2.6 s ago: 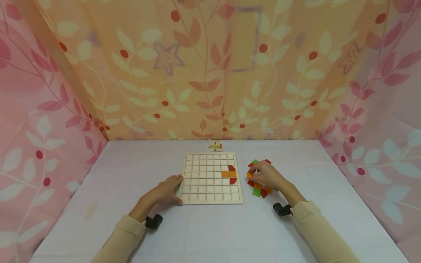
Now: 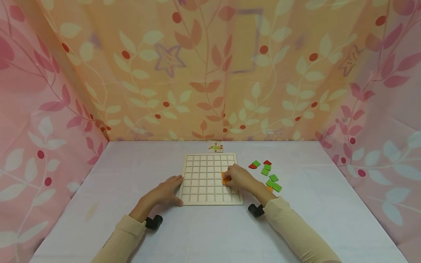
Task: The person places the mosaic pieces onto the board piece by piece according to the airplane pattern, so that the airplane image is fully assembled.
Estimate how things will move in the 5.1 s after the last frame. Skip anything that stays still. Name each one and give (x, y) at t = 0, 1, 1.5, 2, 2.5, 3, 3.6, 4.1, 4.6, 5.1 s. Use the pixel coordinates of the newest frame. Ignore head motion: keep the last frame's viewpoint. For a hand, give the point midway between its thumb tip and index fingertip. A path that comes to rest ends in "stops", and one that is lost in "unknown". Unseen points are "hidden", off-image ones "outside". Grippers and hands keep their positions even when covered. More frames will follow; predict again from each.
green square tile: (257, 164) (257, 164) (257, 164) (257, 164) (257, 163) (257, 163) (257, 163) (250, 162) (239, 162) (226, 167)
right hand: (224, 184) (245, 166) (253, 165) (255, 166) (256, 166) (256, 166) (256, 164) (249, 164) (238, 165) (224, 169)

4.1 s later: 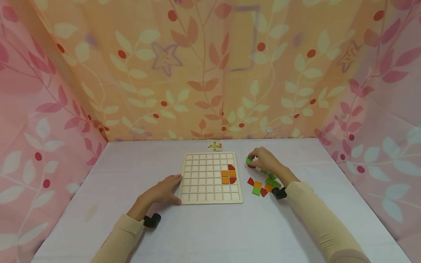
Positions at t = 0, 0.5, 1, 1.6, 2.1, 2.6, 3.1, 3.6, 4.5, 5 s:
green square tile: (249, 160) (238, 161) (225, 165) (217, 172) stops
right hand: (248, 162) (237, 163) (223, 168) (215, 174) (215, 176) (215, 176) (222, 169) (237, 166) (257, 170) (262, 173)

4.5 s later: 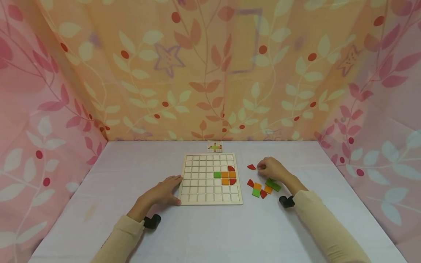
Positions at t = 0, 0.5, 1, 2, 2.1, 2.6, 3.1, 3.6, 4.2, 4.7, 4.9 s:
green square tile: hidden hidden (268, 173) (268, 173) (268, 173) (264, 171) (251, 170) (234, 172) (223, 174) (218, 179) (218, 180)
right hand: (257, 171) (262, 174) (265, 176) (265, 176) (265, 176) (262, 173) (248, 172) (231, 173) (219, 178) (215, 183) (214, 184)

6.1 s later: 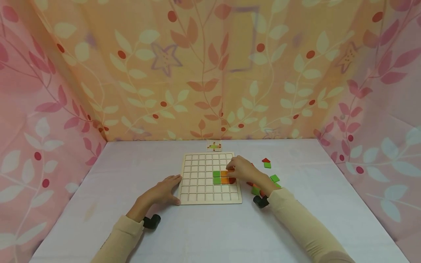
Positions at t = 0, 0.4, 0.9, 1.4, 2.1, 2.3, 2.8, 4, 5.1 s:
right hand: (226, 174) (242, 169) (256, 168) (263, 166) (268, 167) stops

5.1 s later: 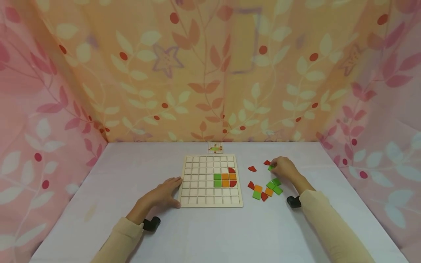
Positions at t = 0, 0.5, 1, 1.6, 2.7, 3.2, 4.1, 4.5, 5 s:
green square tile: (270, 168) (271, 168) (271, 168) (257, 168) (224, 169) (213, 172) (210, 177) stops
right hand: (271, 170) (271, 171) (270, 170) (257, 168) (222, 170) (211, 175) (208, 179) (212, 178) (227, 174)

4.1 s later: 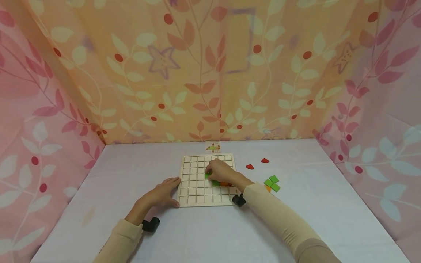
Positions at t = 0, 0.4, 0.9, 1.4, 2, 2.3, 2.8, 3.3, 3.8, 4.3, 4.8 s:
right hand: (206, 178) (210, 177) (225, 173) (239, 169) (260, 173) (269, 175) (275, 181) (274, 181) (273, 181) (273, 180) (268, 178)

